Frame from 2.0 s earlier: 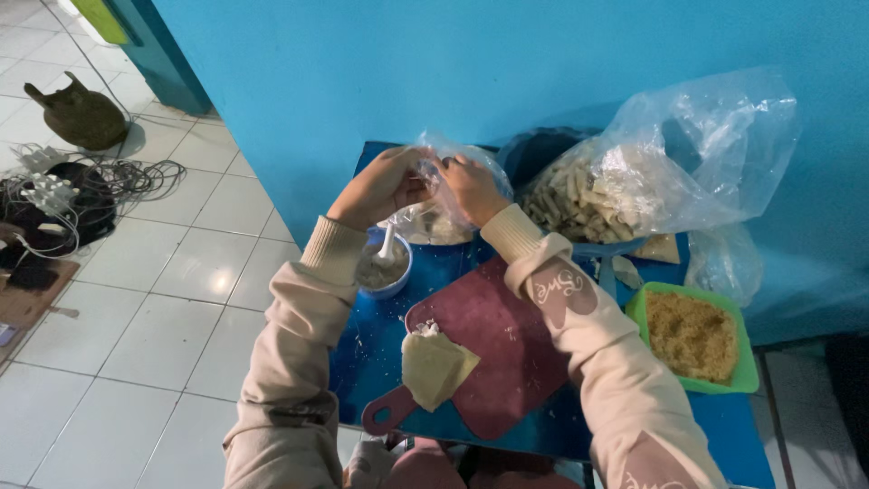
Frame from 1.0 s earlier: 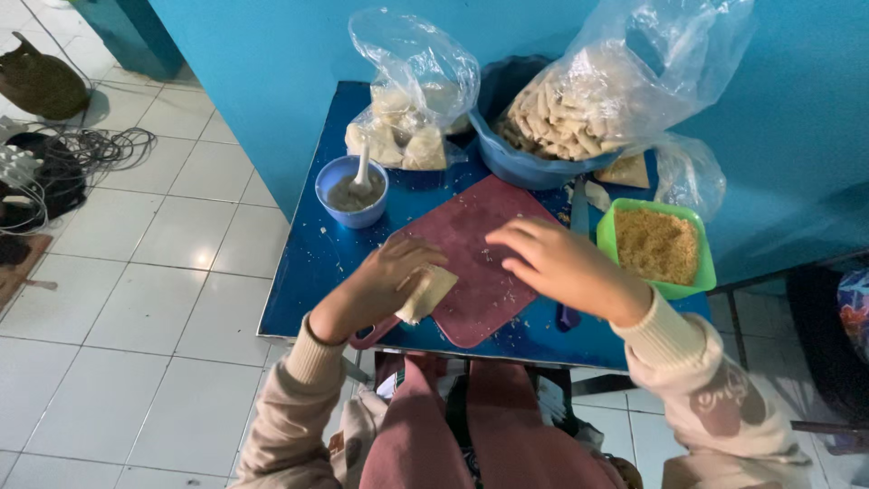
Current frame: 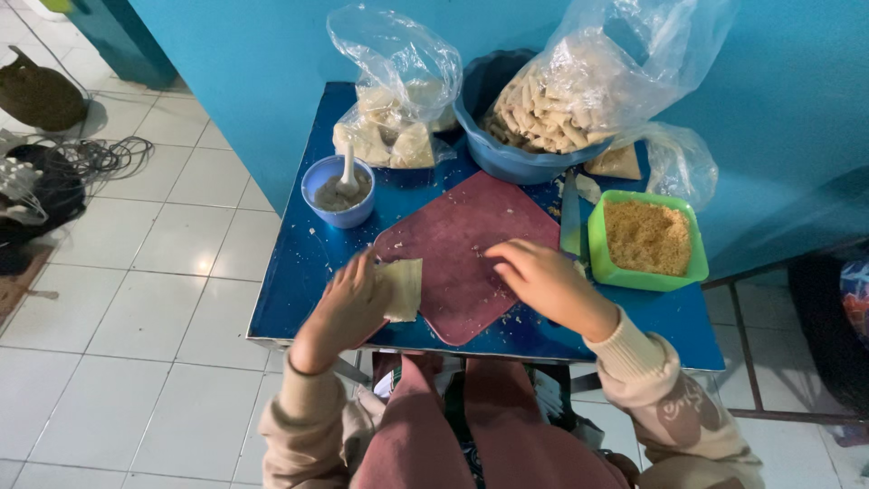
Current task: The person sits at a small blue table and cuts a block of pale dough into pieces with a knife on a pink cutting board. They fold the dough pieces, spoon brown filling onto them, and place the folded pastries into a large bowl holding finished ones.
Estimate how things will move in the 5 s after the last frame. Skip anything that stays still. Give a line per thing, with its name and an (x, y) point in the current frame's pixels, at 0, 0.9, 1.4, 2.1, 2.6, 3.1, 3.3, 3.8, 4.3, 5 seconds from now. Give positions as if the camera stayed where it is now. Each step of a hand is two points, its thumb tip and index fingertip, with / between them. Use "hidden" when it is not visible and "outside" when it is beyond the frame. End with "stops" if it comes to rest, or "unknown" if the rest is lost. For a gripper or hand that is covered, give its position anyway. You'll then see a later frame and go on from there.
stack of pale dough wrappers: (399, 289) (528, 208) (528, 218) (425, 244) (409, 268) (390, 295) (395, 285) (395, 282) (391, 281) (385, 280)
left hand: (387, 295)/(384, 262) (399, 316)/(402, 287) (396, 319)/(402, 287) (392, 319)/(383, 279) (393, 320)/(378, 284) (362, 268)/(362, 249) (398, 301)/(390, 266) (401, 309)/(397, 277) (400, 307)/(392, 287) (387, 296)/(391, 287)
right hand: (497, 268)/(490, 251) (518, 223)/(524, 201) (539, 215)/(531, 199) (439, 232)/(429, 215) (513, 196)/(516, 193) (397, 275)/(382, 270) (406, 259)/(388, 240) (432, 309)/(427, 292) (430, 314)/(428, 299) (425, 301)/(419, 292)

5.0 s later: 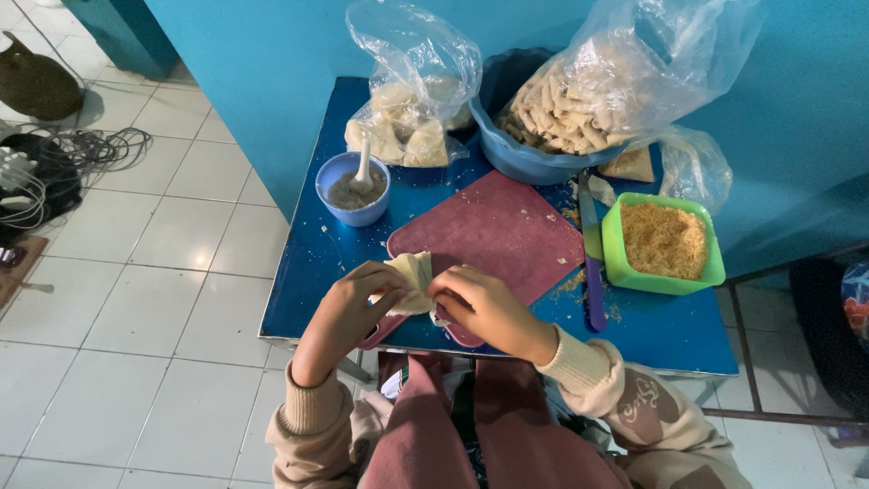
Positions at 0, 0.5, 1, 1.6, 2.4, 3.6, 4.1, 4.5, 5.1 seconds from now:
small blue cup of paste: (353, 187) (353, 187) (353, 187) (353, 187) (402, 201) (443, 228) (452, 227) (449, 218) (406, 198)
white plastic spoon: (363, 167) (363, 167) (363, 167) (363, 167) (411, 200) hidden hidden (452, 263) (511, 234)
thin dough wrapper: hidden (367, 265) (413, 270) (488, 277) (504, 274) stops
left hand: (399, 295)/(403, 286) (348, 253)/(354, 250) (454, 245)/(444, 243) (378, 227)/(314, 184) (418, 240)/(378, 174) (450, 265)/(426, 219) (457, 267)/(442, 218) (448, 262)/(446, 213) (428, 240)/(373, 171)
right hand: (438, 301)/(432, 291) (439, 314)/(417, 296) (515, 294)/(506, 270) (486, 274)/(476, 262) (438, 210)/(434, 197) (465, 271)/(432, 255) (499, 266)/(466, 241) (474, 277)/(454, 266) (534, 245)/(513, 232)

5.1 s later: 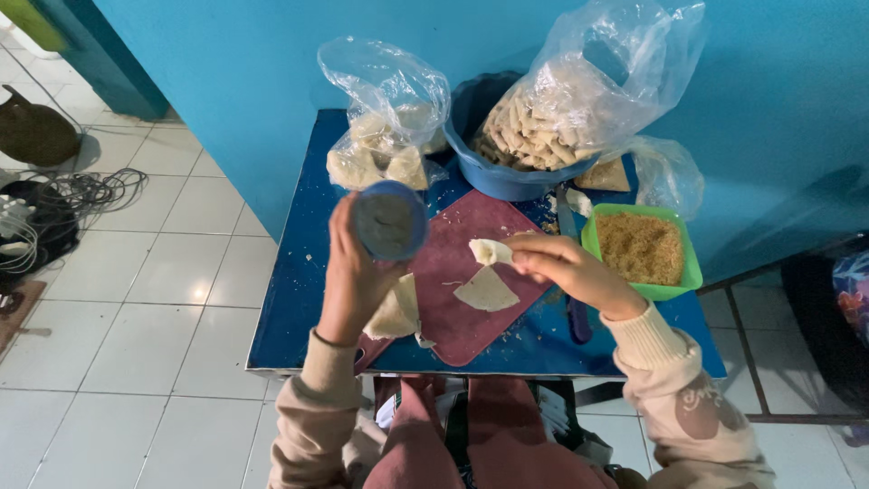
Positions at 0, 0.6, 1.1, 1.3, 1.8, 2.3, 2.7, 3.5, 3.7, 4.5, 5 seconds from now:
small blue cup of paste: (387, 223) (349, 219) (340, 224) stops
white plastic spoon: (493, 251) (503, 262) (499, 244) (509, 250) (513, 231) (518, 226) (524, 232) stops
left hand: (413, 262)/(353, 199) (384, 241)/(302, 206) (375, 247)/(293, 207) (394, 271)/(360, 236) (465, 307)/(469, 290) (462, 306)/(466, 290) (464, 298)/(456, 292) (470, 293)/(465, 282) (467, 290)/(459, 279) (481, 302)/(463, 285) (485, 304)/(486, 296)
right hand: (518, 261)/(497, 249) (526, 270)/(502, 267) (528, 266)/(509, 248) (525, 266)/(522, 255) (527, 245)/(528, 240) (526, 244)/(544, 236) (614, 257)/(632, 256) (614, 245)/(613, 252) (528, 267)/(530, 271) (501, 292)/(503, 280) (506, 303)/(515, 294)

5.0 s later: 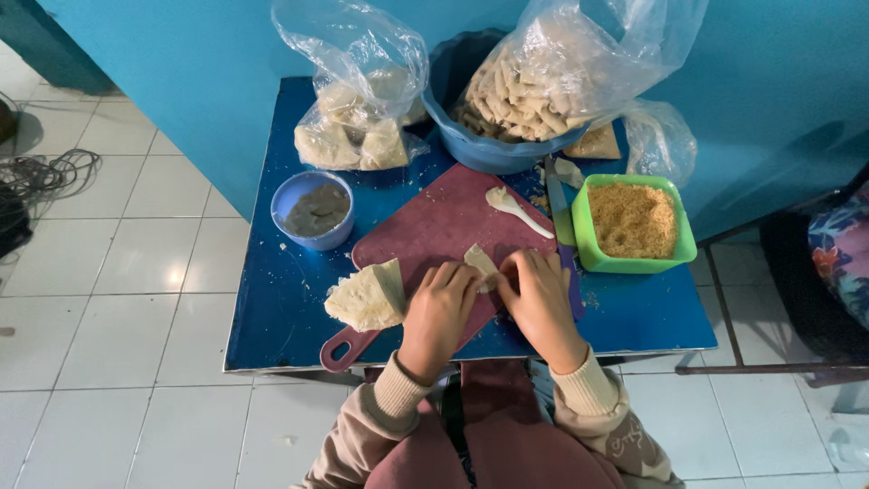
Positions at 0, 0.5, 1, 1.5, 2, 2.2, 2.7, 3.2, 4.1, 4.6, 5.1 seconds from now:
thin dough wrapper: (481, 268) (475, 267) (476, 263) (475, 258) (476, 263) (476, 258) (472, 250) (463, 243) (452, 213) stops
left hand: (476, 285)/(476, 276) (467, 286)/(473, 272) (467, 279)/(465, 273) (470, 262)/(466, 261) (468, 269)/(469, 254) (466, 269)/(467, 254) (461, 269)/(468, 248) (456, 296)/(477, 271) (458, 385)/(492, 378) (384, 315)/(373, 296) (365, 302)/(366, 296)
right hand: (496, 281)/(505, 271) (488, 286)/(484, 269) (483, 295)/(485, 273) (481, 268)/(483, 259) (485, 282)/(483, 263) (485, 272)/(484, 256) (492, 267)/(483, 245) (475, 260)/(473, 231) (393, 303)/(382, 295) (390, 303)/(386, 293) (395, 289)/(385, 280)

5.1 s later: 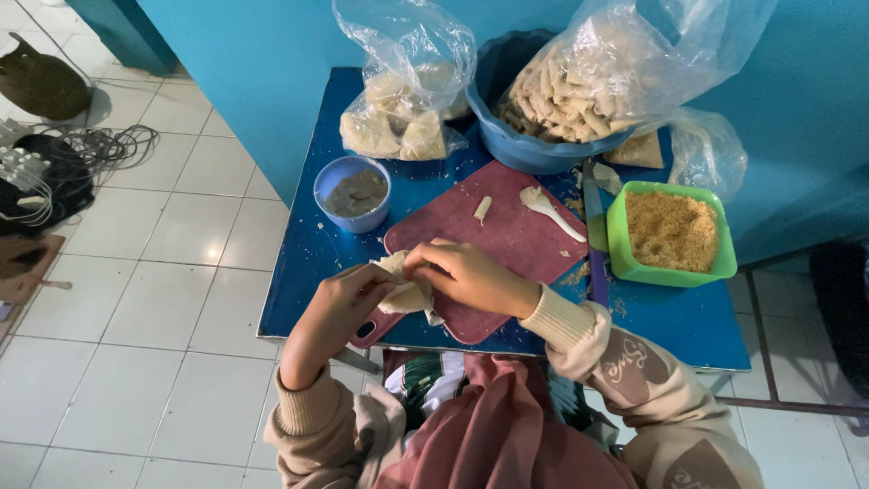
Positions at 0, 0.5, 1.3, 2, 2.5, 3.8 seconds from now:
white plastic spoon: (547, 209) (547, 209) (547, 209) (547, 209) (547, 209) (519, 232)
thin dough wrapper: hidden hidden hidden hidden (320, 236) (507, 267)
left hand: (389, 287)/(391, 282) (407, 295)/(399, 284) (404, 292)/(405, 282) (403, 296)/(404, 286) (303, 237)/(300, 224) (507, 298)/(503, 277)
right hand: (419, 277)/(411, 268) (417, 289)/(414, 278) (437, 305)/(426, 289) (442, 305)/(421, 295) (446, 301)/(423, 293) (545, 257)/(522, 237)

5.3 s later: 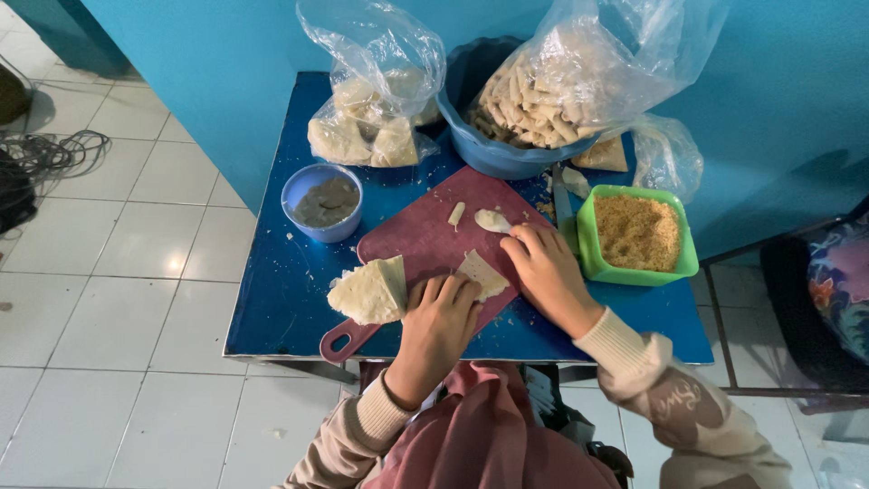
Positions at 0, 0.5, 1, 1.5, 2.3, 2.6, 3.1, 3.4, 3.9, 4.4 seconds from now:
left hand: (478, 305)/(478, 287) (458, 287)/(449, 282) (456, 286)/(448, 283) (457, 288)/(449, 268) (459, 287)/(451, 272) (460, 284)/(453, 269) (468, 286)/(466, 269) (474, 286)/(475, 274) (473, 288)/(467, 277) (473, 291)/(467, 276)
right hand: (516, 253)/(508, 241) (622, 226)/(639, 236) (621, 238)/(618, 230) (571, 230)/(573, 234) (474, 283)/(477, 268) (503, 282)/(507, 269) (496, 281)/(504, 273) (496, 282)/(504, 274) (493, 278)/(491, 268) (485, 288)/(484, 277)

